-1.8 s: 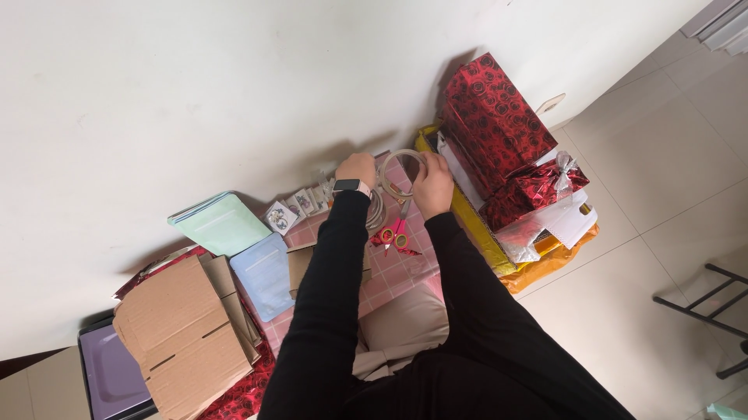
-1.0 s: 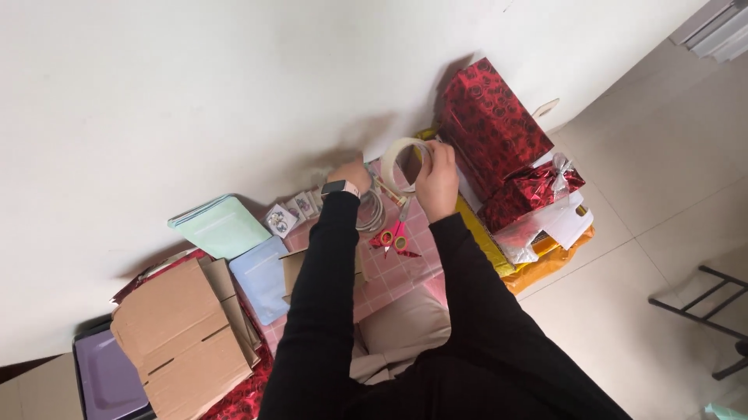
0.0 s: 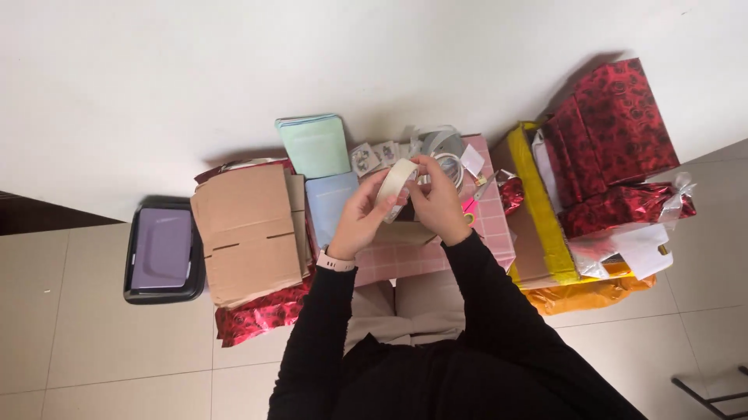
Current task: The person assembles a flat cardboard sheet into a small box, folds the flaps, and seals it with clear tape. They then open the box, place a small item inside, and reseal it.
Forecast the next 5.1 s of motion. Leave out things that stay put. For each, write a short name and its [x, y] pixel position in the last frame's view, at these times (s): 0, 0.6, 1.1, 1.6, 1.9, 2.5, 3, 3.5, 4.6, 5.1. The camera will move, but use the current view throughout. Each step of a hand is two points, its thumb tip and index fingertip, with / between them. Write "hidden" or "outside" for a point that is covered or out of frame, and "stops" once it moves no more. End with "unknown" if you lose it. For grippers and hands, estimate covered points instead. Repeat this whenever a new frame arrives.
clear tape roll: [396, 187] [361, 205] [344, 210] [360, 212] [349, 221] [342, 221] [325, 231] [319, 236] [365, 252] [372, 246]
small cardboard box: [403, 224] [403, 224] [403, 224] [403, 224] [403, 224] [403, 224] [403, 224] [403, 224] [396, 205] [393, 203]
left hand: [398, 200]/[397, 172] [387, 234]/[374, 193] [375, 226]/[362, 208] [374, 224]/[368, 206] [361, 229]/[357, 213] [342, 212]/[338, 216] [330, 227]/[333, 218] [333, 232]/[334, 230] [360, 229]/[357, 212] [365, 230]/[363, 227]
right hand: [411, 185]/[412, 161] [392, 202]/[386, 198] [396, 213]/[391, 211] [416, 206]/[414, 202] [433, 206]/[432, 203] [433, 215]/[430, 215] [456, 198]/[455, 199] [453, 213]/[452, 212] [431, 215]/[457, 208] [433, 211]/[458, 198]

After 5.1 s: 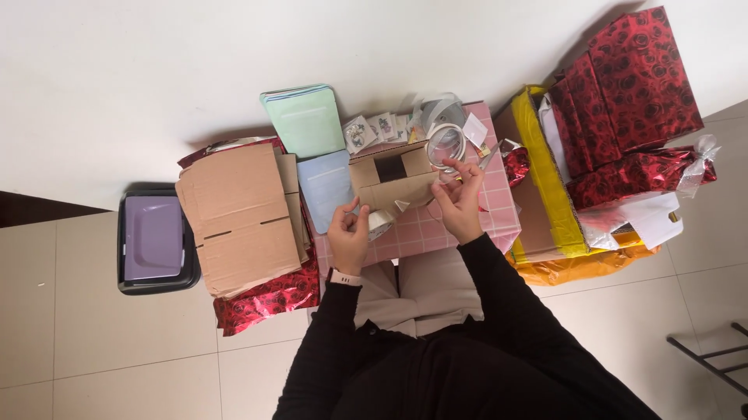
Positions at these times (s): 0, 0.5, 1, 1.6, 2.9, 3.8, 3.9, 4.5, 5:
clear tape roll: [372, 225] [367, 224] [365, 230] [347, 229] [345, 212] [345, 209] stops
left hand: [364, 208]/[361, 205] [364, 202]/[356, 201] [363, 204]/[369, 191] [347, 182]/[372, 181] [367, 178]/[350, 189] stops
right hand: [435, 185]/[462, 170] [432, 178]/[463, 171] [421, 171]/[438, 158] [427, 173]/[437, 148] [435, 160]/[446, 148] [444, 159]/[444, 156] [446, 160]/[446, 157] [434, 163]/[434, 161] [429, 164]/[438, 158]

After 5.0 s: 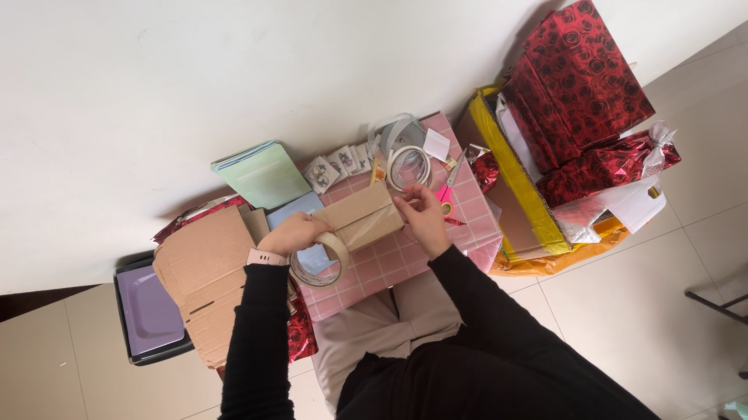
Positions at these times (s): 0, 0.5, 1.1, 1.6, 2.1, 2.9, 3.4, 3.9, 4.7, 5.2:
clear tape roll: [319, 259] [321, 260] [320, 259] [311, 250] [302, 244] hidden hidden hidden hidden [308, 253]
small cardboard box: [360, 217] [359, 218] [357, 222] [359, 224] [351, 225] stops
left hand: [332, 227]/[323, 242] [334, 227]/[327, 240] [336, 229]/[328, 241] [321, 220]/[310, 242] [314, 235]/[301, 245] [312, 239]/[305, 249] [314, 231]/[311, 244] [317, 232]/[318, 241] [309, 246]/[306, 253] [305, 246]/[304, 248]
right hand: [393, 198]/[401, 189] [391, 224]/[396, 194] [371, 241]/[381, 199] [372, 242]/[387, 205] [372, 239]/[371, 209] [369, 242]/[357, 220] [346, 270]/[347, 227] [324, 273]/[336, 226] [327, 279]/[310, 244] [335, 271]/[312, 243]

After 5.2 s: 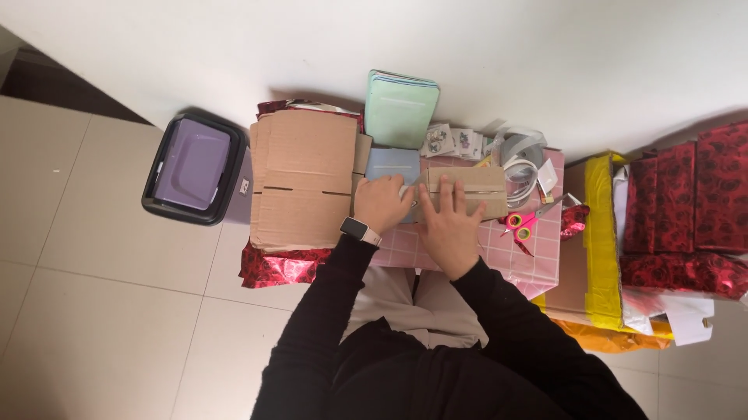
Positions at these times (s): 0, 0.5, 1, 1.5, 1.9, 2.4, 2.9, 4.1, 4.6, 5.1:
clear tape roll: [406, 196] [409, 199] [413, 203] hidden hidden hidden hidden [379, 198] stops
pink-handled scissors: [527, 219] [527, 219] [527, 219] [527, 219] [527, 219] [527, 219] [527, 219] [528, 216] [537, 218] [567, 225]
left hand: [411, 187]/[401, 190] [417, 184]/[407, 189] [420, 192]/[422, 185] [438, 207]/[446, 184] [441, 213]/[444, 185] [438, 208]/[439, 177] [427, 211]/[444, 189] [528, 249]/[544, 242] [516, 237]/[530, 223] [553, 251]/[568, 238]
right hand: [420, 224]/[421, 188] [424, 217]/[422, 186] [421, 220]/[453, 178] [423, 233]/[451, 183] [438, 229]/[471, 181] [449, 219]/[483, 174] [425, 231]/[445, 184] [521, 231]/[535, 221] [527, 234]/[537, 228] [569, 245]/[570, 233]

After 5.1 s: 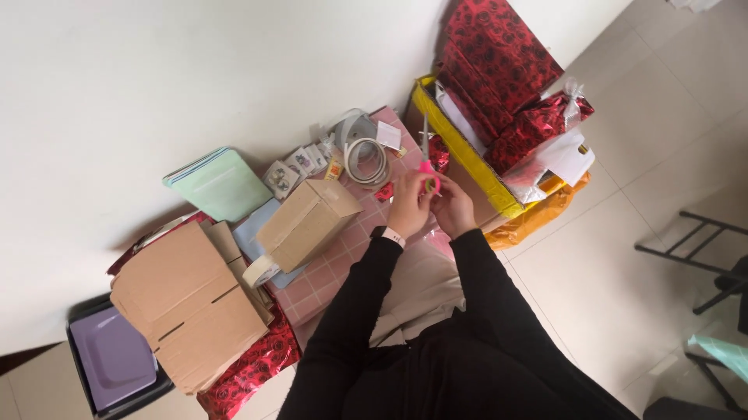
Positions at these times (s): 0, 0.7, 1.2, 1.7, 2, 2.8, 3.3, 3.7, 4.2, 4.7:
clear tape roll: [261, 272] [261, 272] [262, 268] [274, 258] [277, 250] [269, 262] [263, 271] [290, 255] [291, 253] [278, 272]
small cardboard box: [306, 223] [306, 223] [306, 223] [306, 223] [306, 223] [306, 223] [306, 223] [318, 207] [323, 201] [325, 202]
pink-handled scissors: [425, 167] [404, 177] [256, 280] [292, 250] [319, 274] [314, 275] [331, 295] [284, 214] [271, 221] [271, 221]
left hand: [433, 194]/[433, 177] [392, 227]/[388, 203] [275, 284]/[245, 262] [276, 269]/[267, 251] [276, 253]/[272, 244] [272, 261]/[267, 252] [260, 264]/[260, 263] [291, 243]/[289, 245] [292, 245]/[289, 245] [261, 268]/[251, 257]
right hand: [440, 180]/[434, 170] [392, 203]/[393, 176] [273, 304]/[256, 273] [297, 272]/[285, 246] [331, 298]/[316, 275] [322, 296]/[312, 275] [341, 318]/[321, 290] [294, 233]/[289, 207] [287, 237]/[279, 211] [293, 237]/[279, 211]

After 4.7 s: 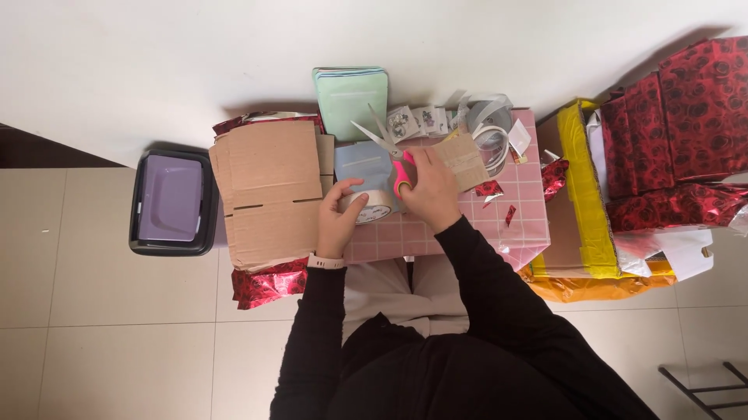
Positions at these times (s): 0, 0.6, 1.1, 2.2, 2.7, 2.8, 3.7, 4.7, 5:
clear tape roll: [368, 207] [371, 214] [378, 214] [506, 215] [513, 216] [515, 216] [514, 219] hidden hidden
pink-handled scissors: [396, 157] [431, 155] [426, 163] [562, 206] [546, 200] [545, 204] [541, 205] [546, 214] [546, 214]
left hand: [365, 195]/[361, 180] [356, 202]/[355, 192] [359, 195]/[362, 192] [501, 220]/[490, 193] [523, 240]/[512, 196] [525, 252]/[518, 195] [505, 248]/[513, 196] [435, 216]/[411, 183] [427, 208]/[394, 165]
right hand: [404, 183]/[406, 153] [407, 166]/[422, 134] [419, 188]/[426, 153] [549, 224]/[555, 198] [539, 217]/[544, 215] [536, 222]/[544, 218] [535, 216]/[532, 206] [465, 198]/[479, 156] [460, 196]/[485, 148]

